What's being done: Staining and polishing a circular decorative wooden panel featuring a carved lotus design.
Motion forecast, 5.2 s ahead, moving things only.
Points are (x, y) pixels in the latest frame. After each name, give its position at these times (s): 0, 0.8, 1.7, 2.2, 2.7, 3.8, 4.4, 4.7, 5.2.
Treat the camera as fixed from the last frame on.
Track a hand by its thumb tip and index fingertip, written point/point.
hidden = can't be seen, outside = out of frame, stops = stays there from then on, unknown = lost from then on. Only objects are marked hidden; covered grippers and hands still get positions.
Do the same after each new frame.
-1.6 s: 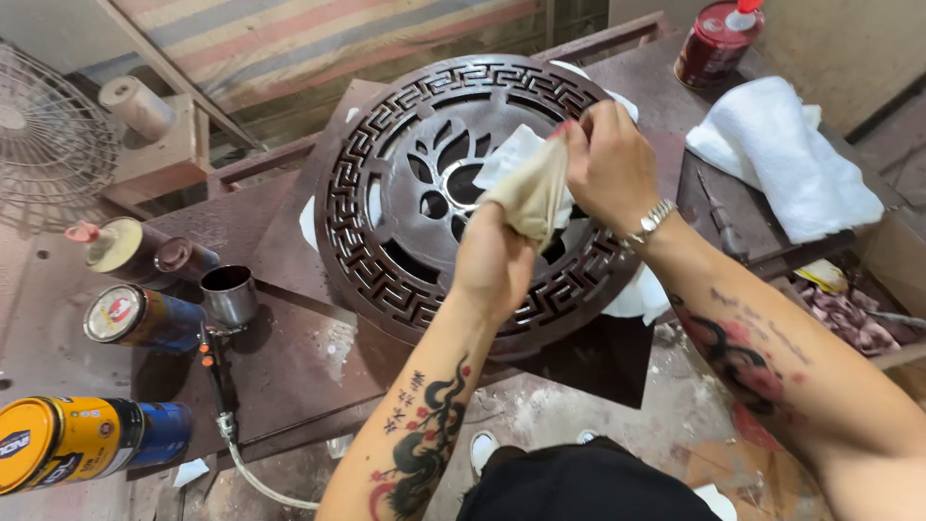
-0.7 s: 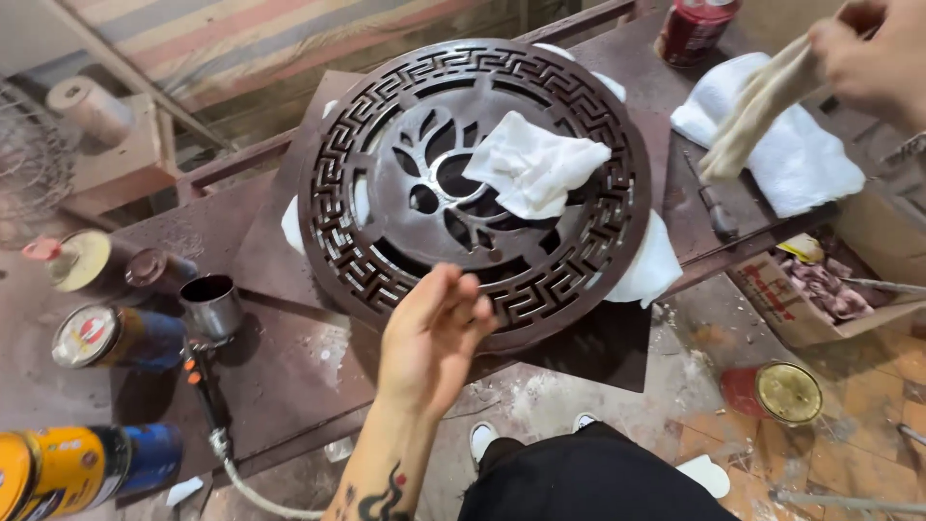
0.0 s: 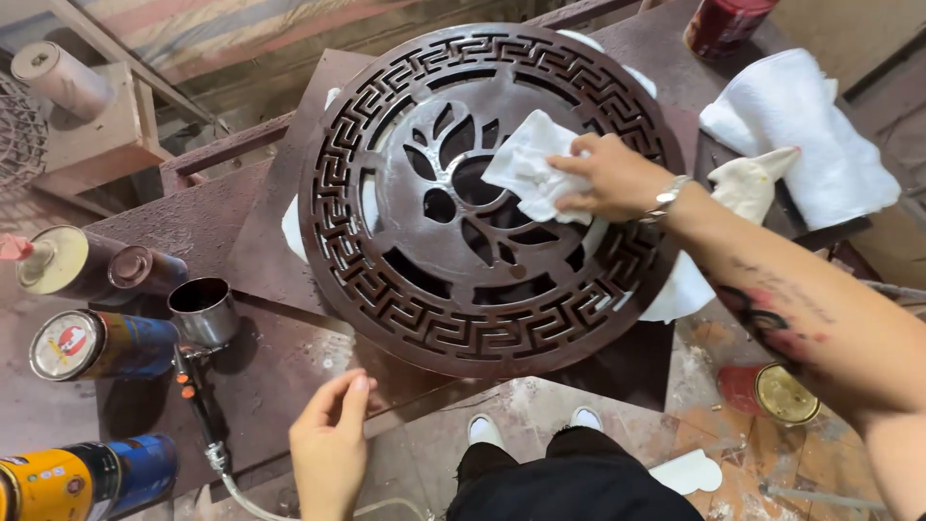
small white wiping cloth: (538, 168) outside outside outside outside outside (510, 101) (561, 10) (553, 41)
round carved lotus wooden panel: (489, 195) (493, 161) (485, 166) (491, 168) (488, 166) (490, 178) stops
left hand: (362, 391)/(367, 382) (416, 371)/(437, 348) (431, 374)/(436, 344) (432, 367)/(438, 340) (426, 364)/(435, 339) (413, 357)/(425, 334) (421, 353)/(430, 327) (415, 351)/(432, 327) (412, 348)/(425, 326)
right hand: (557, 212)/(549, 165) (559, 155)/(556, 135) (562, 151)/(576, 143) (560, 133)/(571, 124) (549, 131)/(557, 115) (557, 164)/(562, 159) (542, 244)/(535, 218) (596, 154)/(587, 137) (591, 195)/(579, 184)

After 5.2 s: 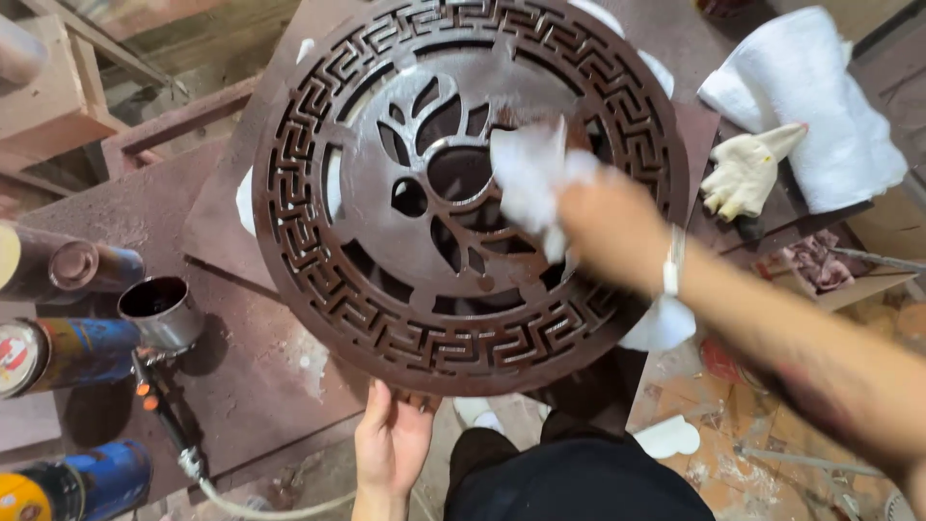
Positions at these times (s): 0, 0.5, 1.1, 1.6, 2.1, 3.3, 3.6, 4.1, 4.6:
cream rubber glove: (745, 171) (745, 171) (745, 171) (745, 171) (745, 171) (745, 171) (745, 171) (755, 178) (865, 134)
small white wiping cloth: (538, 177) (519, 217) (542, 250) (573, 235) (658, 223) (720, 140) (708, 166) (673, 144) (794, 118)
left hand: (379, 381)/(393, 357) (381, 378)/(393, 355) (360, 348)/(355, 306) (579, 284)/(565, 202) (626, 246)/(650, 199) (714, 177)/(720, 138) (701, 212)/(715, 164) (674, 190)/(680, 142) (855, 146)/(875, 101)
right hand: (580, 215)/(568, 201) (550, 239)/(556, 232) (603, 238)/(550, 220) (611, 248)/(620, 163) (743, 208)/(726, 199) (763, 126)/(716, 163) (798, 166)/(788, 144) (810, 144)/(811, 148) (860, 123)/(849, 113)

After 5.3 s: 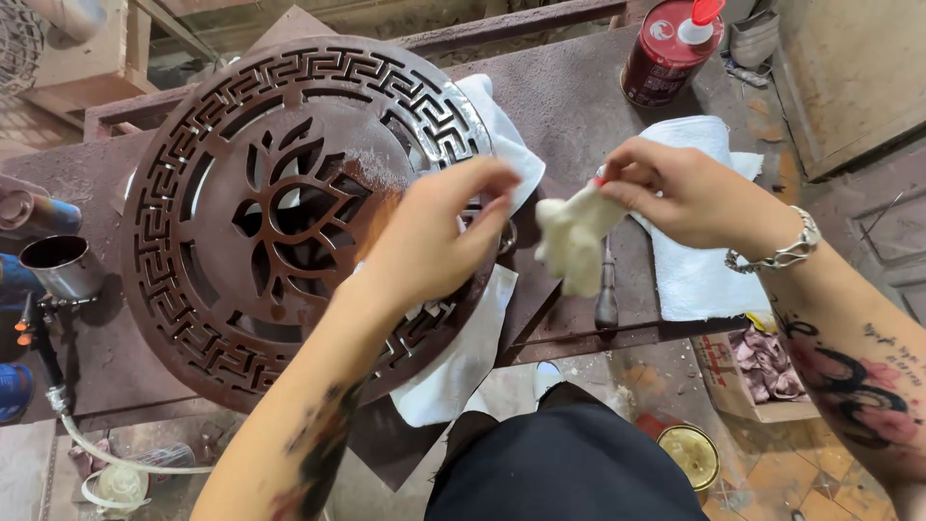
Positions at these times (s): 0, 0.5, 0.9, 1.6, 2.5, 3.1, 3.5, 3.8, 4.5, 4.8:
cream rubber glove: (576, 234) (580, 281) stops
small white wiping cloth: (443, 248) (453, 250) (480, 228) (482, 228) (438, 268) (428, 290) (431, 298) (416, 334) (424, 315) (431, 299)
round carved lotus wooden panel: (311, 214) (311, 214) (311, 214) (311, 214) (311, 214) (332, 233) stops
left hand: (500, 210)/(515, 184) (467, 282)/(470, 253) (505, 249)/(496, 237) (499, 258)/(496, 241) (457, 284)/(454, 277) (461, 298)/(454, 291) (461, 313)/(453, 301) (454, 347)/(451, 334) (459, 330)/(457, 311) (469, 311)/(464, 299)
right hand: (612, 195)/(613, 179) (534, 216)/(532, 217) (538, 200)/(546, 186) (682, 219)/(702, 202) (492, 176)/(491, 166) (398, 240)/(410, 211) (395, 242)/(401, 216) (392, 245)/(404, 222) stops

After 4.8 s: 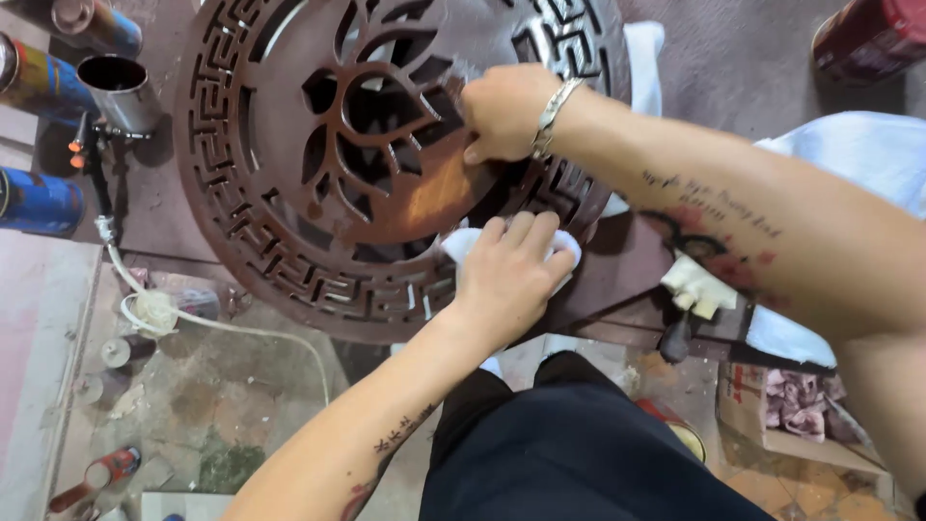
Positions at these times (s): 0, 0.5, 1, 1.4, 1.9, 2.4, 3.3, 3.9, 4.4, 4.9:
small white wiping cloth: (514, 246) (502, 262) (486, 263) (495, 256) (501, 249) (416, 226) (478, 226) (486, 190) (513, 149) (454, 167)
round carved lotus wooden panel: (401, 123) (403, 124) (398, 124) (402, 123) (399, 122) (388, 121) (388, 121) (388, 121) (388, 121) (427, 112)
left hand: (553, 274)/(553, 259) (542, 286)/(540, 269) (531, 276)/(521, 238) (545, 267)/(526, 225) (555, 251)/(536, 223) (404, 203)/(400, 183) (409, 245)/(417, 167) (406, 175)/(415, 155) (287, 318)/(268, 272) (294, 328)/(315, 313)
right hand: (476, 161)/(499, 139) (480, 157)/(502, 134) (475, 158)/(496, 134) (480, 155)/(503, 131) (479, 154)/(501, 130) (552, 91)/(592, 125) (545, 139)/(483, 126) (543, 77)/(505, 126) (502, 113)/(500, 88) (431, 237)/(402, 213)

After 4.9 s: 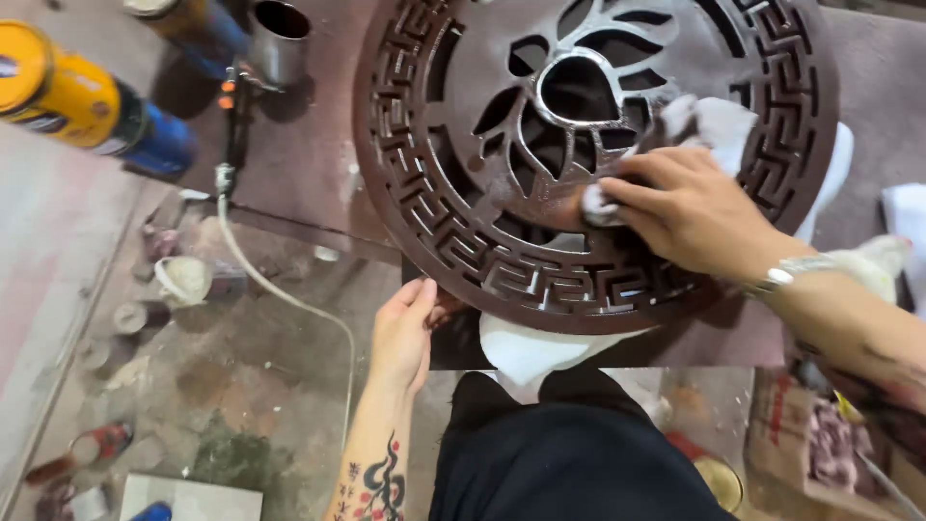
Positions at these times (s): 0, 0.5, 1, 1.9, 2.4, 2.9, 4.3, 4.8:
small white wiping cloth: (683, 152) (641, 172) (612, 188) (641, 165) (642, 147) (619, 158) (547, 222) (628, 200)
round carved lotus wooden panel: (593, 109) (584, 106) (587, 114) (574, 105) stops
left hand: (432, 291)/(448, 281) (426, 284)/(440, 274) (430, 290)/(441, 279) (445, 303)/(455, 291) (445, 303)/(455, 291) (446, 304)/(454, 291) (429, 300)/(438, 290) (433, 301)/(442, 288)
right hand: (626, 219)/(604, 190) (593, 213)/(567, 199) (594, 225)/(555, 220) (596, 188)/(574, 176) (644, 152)/(633, 136) (608, 181)/(594, 164) (591, 244)/(545, 228) (675, 228)/(629, 202)

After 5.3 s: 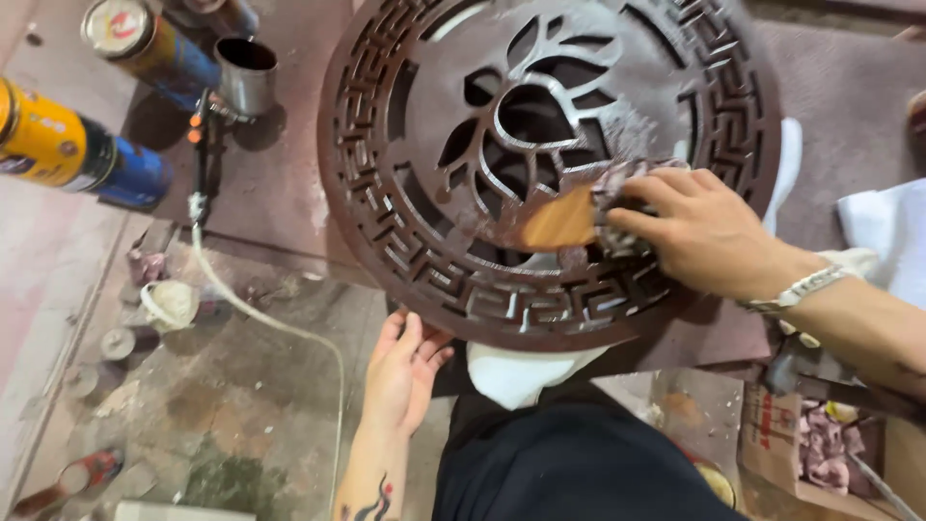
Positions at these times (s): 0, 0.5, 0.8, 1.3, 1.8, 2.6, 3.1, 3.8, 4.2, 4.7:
small white wiping cloth: (625, 205) (585, 221) (628, 199) (573, 234) (624, 198) (637, 191) (583, 186) (641, 175) (639, 219) (634, 222)
right hand: (645, 230)/(598, 217) (615, 245)/(562, 238) (649, 232)/(605, 218) (590, 219)/(559, 213) (631, 224)/(592, 229) (622, 221)/(599, 228) (559, 202)/(548, 193) (595, 204)/(575, 194) (580, 252)/(569, 236) (578, 276)/(571, 259)

